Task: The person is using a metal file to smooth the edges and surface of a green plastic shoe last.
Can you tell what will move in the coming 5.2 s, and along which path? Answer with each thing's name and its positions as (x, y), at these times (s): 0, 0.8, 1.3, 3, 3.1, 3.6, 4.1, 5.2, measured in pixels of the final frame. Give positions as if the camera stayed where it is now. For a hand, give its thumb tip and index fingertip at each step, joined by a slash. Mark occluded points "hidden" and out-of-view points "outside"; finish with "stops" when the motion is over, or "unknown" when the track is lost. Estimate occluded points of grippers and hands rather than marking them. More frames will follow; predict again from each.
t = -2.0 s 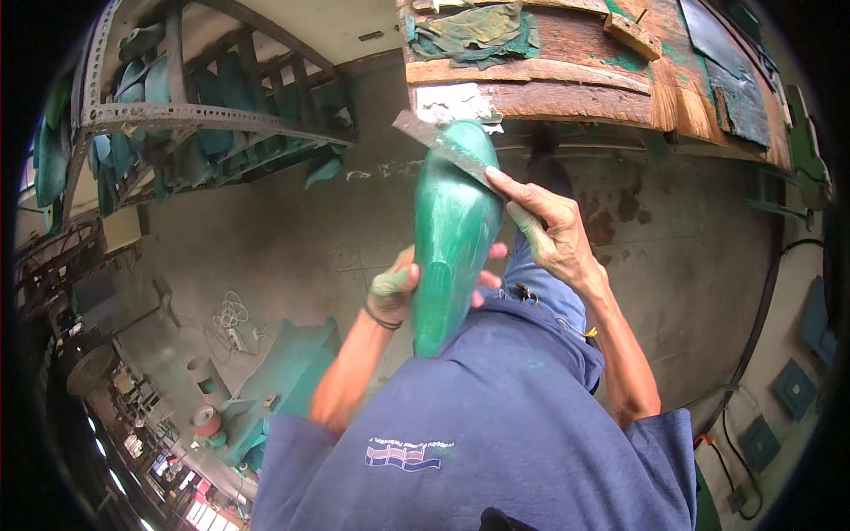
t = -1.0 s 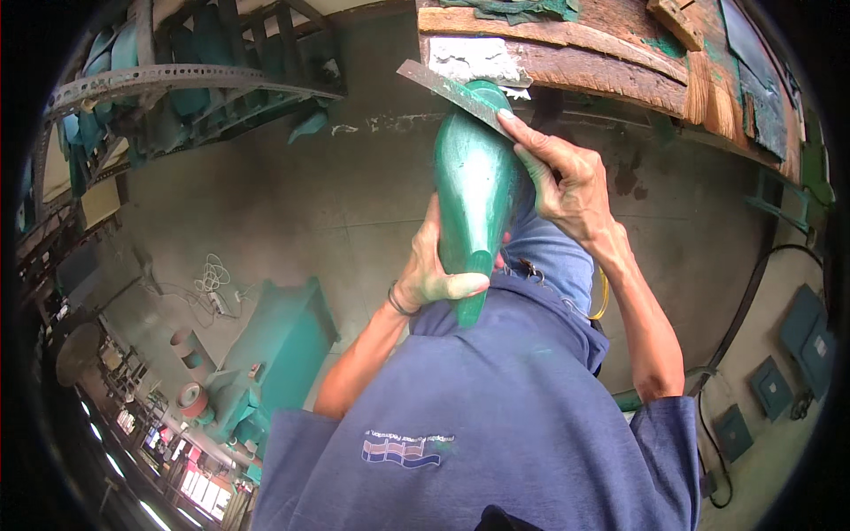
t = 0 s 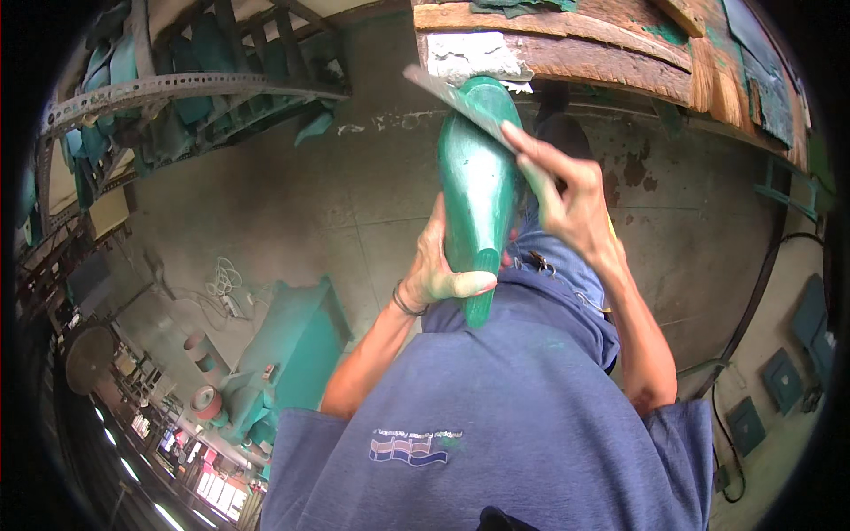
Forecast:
flat metal file: (465, 109) (468, 103) (460, 95) (481, 124) (466, 106) (452, 94) (491, 136) (487, 106)
left hand: (496, 279)/(481, 178) (462, 287)/(493, 204) (461, 287)/(492, 203) (460, 290)/(481, 193) (463, 290)/(480, 189) (465, 290)/(472, 183) (472, 286)/(479, 185) (506, 273)/(496, 180)
right hand: (519, 158)/(504, 122) (543, 153)/(518, 118) (542, 143)/(513, 110) (553, 145)/(525, 118) (541, 131)/(510, 105) (533, 121)/(500, 94) (549, 186)/(530, 149) (539, 182)/(526, 142)

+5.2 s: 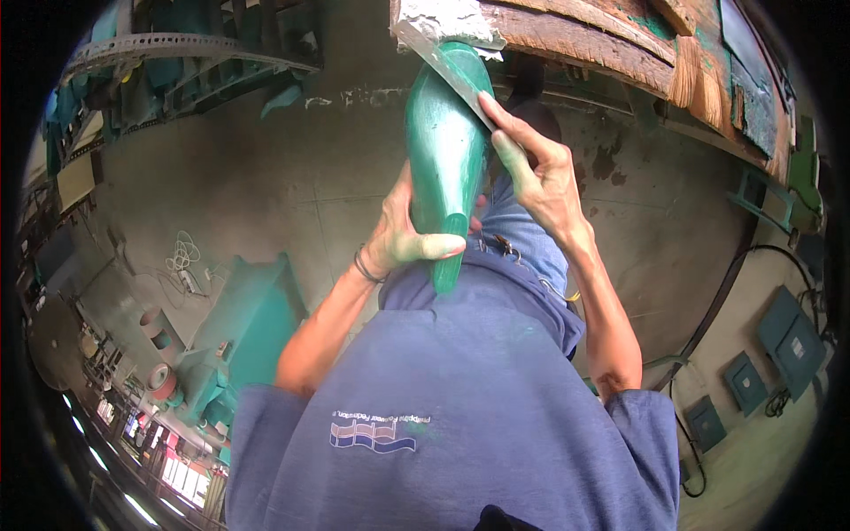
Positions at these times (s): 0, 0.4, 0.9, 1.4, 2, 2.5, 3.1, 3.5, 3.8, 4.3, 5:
flat metal file: (449, 74) (439, 64) (458, 76) (453, 111) (471, 157) (455, 144) (437, 60) (419, 54) (436, 104) (426, 53) (423, 126)
left hand: (457, 247)/(452, 152) (461, 243)/(456, 148) (465, 247)/(463, 157) (459, 246)/(476, 171) (454, 247)/(469, 164) (437, 251)/(465, 168) (438, 248)/(457, 164) (446, 245)/(454, 163) (451, 245)/(451, 152) (449, 247)/(444, 150) (443, 251)/(442, 155)
right hand: (497, 155)/(486, 113) (495, 145)/(481, 106) (499, 155)/(488, 112) (502, 189)/(486, 151) (517, 217)/(506, 174) (511, 191)/(492, 156) (504, 123)/(482, 87) (496, 108)/(468, 74) (493, 153)/(470, 116) (485, 118)/(467, 82) (494, 158)/(470, 123)

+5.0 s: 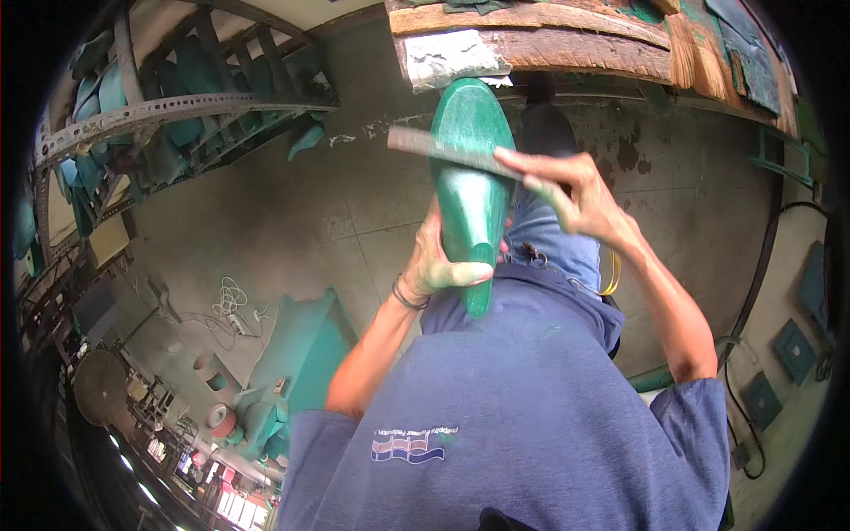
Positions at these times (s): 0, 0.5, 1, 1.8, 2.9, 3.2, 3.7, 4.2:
green plastic shoe last: (473, 190) (489, 188) (470, 173) (474, 173) (483, 172) stops
flat metal file: (457, 154) (458, 96) (458, 132) (454, 118) (435, 72) (439, 87) (448, 142) (475, 169)
left hand: (492, 271)/(480, 179) (512, 264)/(490, 174) (496, 252)/(480, 159) (498, 254)/(482, 162) (507, 252)/(485, 160) (508, 251)/(489, 160) (508, 250)/(490, 163) (513, 250)/(494, 165)
right hand: (527, 176)/(501, 146) (525, 138)/(497, 109) (532, 173)/(505, 139) (536, 146)/(504, 116) (521, 120)/(488, 90) (518, 122)/(485, 97) (536, 164)/(491, 142) (547, 173)/(511, 152)

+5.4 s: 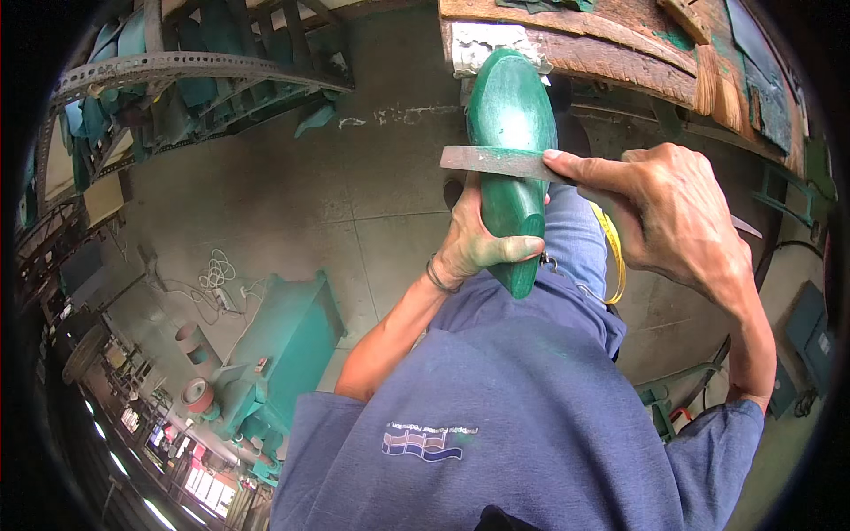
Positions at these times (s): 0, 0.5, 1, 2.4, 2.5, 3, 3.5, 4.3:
flat metal file: (510, 162) (491, 108) (506, 38) (504, 80) (496, 42) (487, 47) (495, 80) (516, 76)
right hand: (595, 184)/(553, 150) (566, 146)/(535, 115) (557, 105)/(542, 71) (551, 138)/(543, 97) (546, 116)/(537, 78) (536, 117)/(528, 75) (541, 138)/(532, 98) (557, 129)/(550, 93)

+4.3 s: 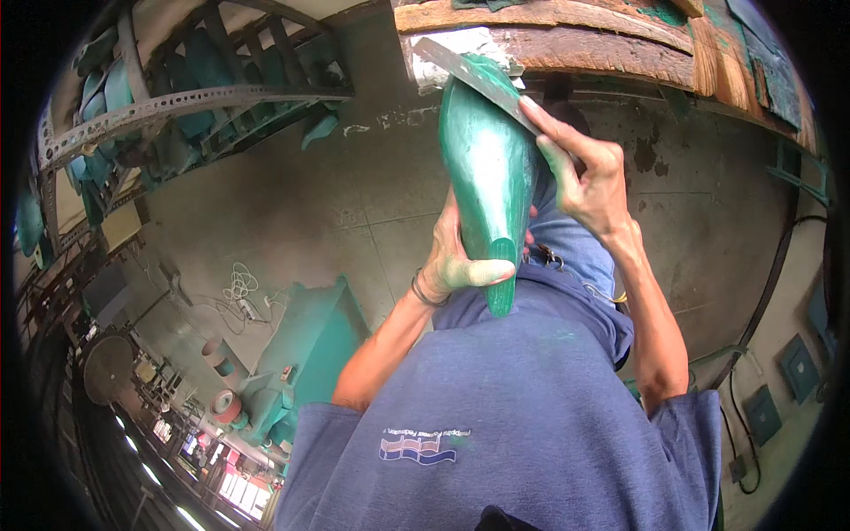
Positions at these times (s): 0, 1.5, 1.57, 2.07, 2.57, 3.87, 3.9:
green plastic shoe last: (489, 178) (482, 182) (482, 182) (483, 182) (489, 181) (500, 191) (501, 190)
flat metal file: (481, 84) (495, 145) (498, 153) (495, 131) (491, 93) (515, 166) (520, 194)
left hand: (513, 268)/(497, 162) (497, 272)/(506, 185) (492, 273)/(509, 190) (486, 272)/(512, 191) (490, 265)/(517, 187) (492, 246)/(529, 183) (491, 244)/(530, 185)
right hand: (533, 133)/(518, 96) (555, 192)/(537, 154) (556, 200)/(539, 161) (546, 192)/(531, 150) (543, 169)/(529, 125) (558, 254)/(546, 209) (560, 276)/(549, 232)

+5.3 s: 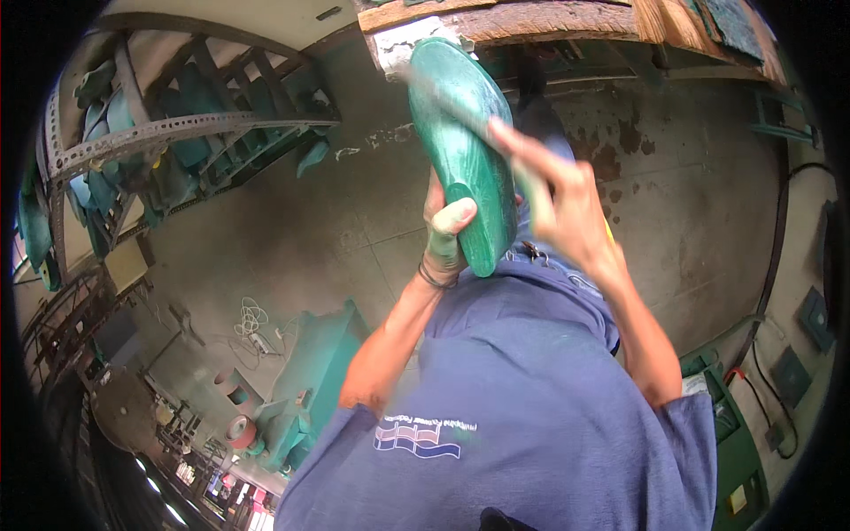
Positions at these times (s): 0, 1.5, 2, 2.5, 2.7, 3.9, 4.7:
green plastic shoe last: (465, 155) (458, 162) (459, 162) (463, 157) (458, 160) (450, 168) (452, 164)
flat metal file: (454, 109) (463, 150) (478, 96) (463, 91) (460, 118) (471, 184) (457, 127)
left hand: (472, 203)/(470, 144) (448, 214)/(466, 157) (438, 211)/(482, 166) (449, 203)/(476, 155) (447, 208)/(476, 158) (379, 210)/(464, 157) (425, 211)/(476, 163)
right hand: (519, 164)/(495, 122) (517, 204)/(496, 162) (525, 167)/(512, 121) (514, 165)/(499, 122) (514, 181)/(499, 139) (530, 227)/(513, 186) (517, 182)/(497, 138)

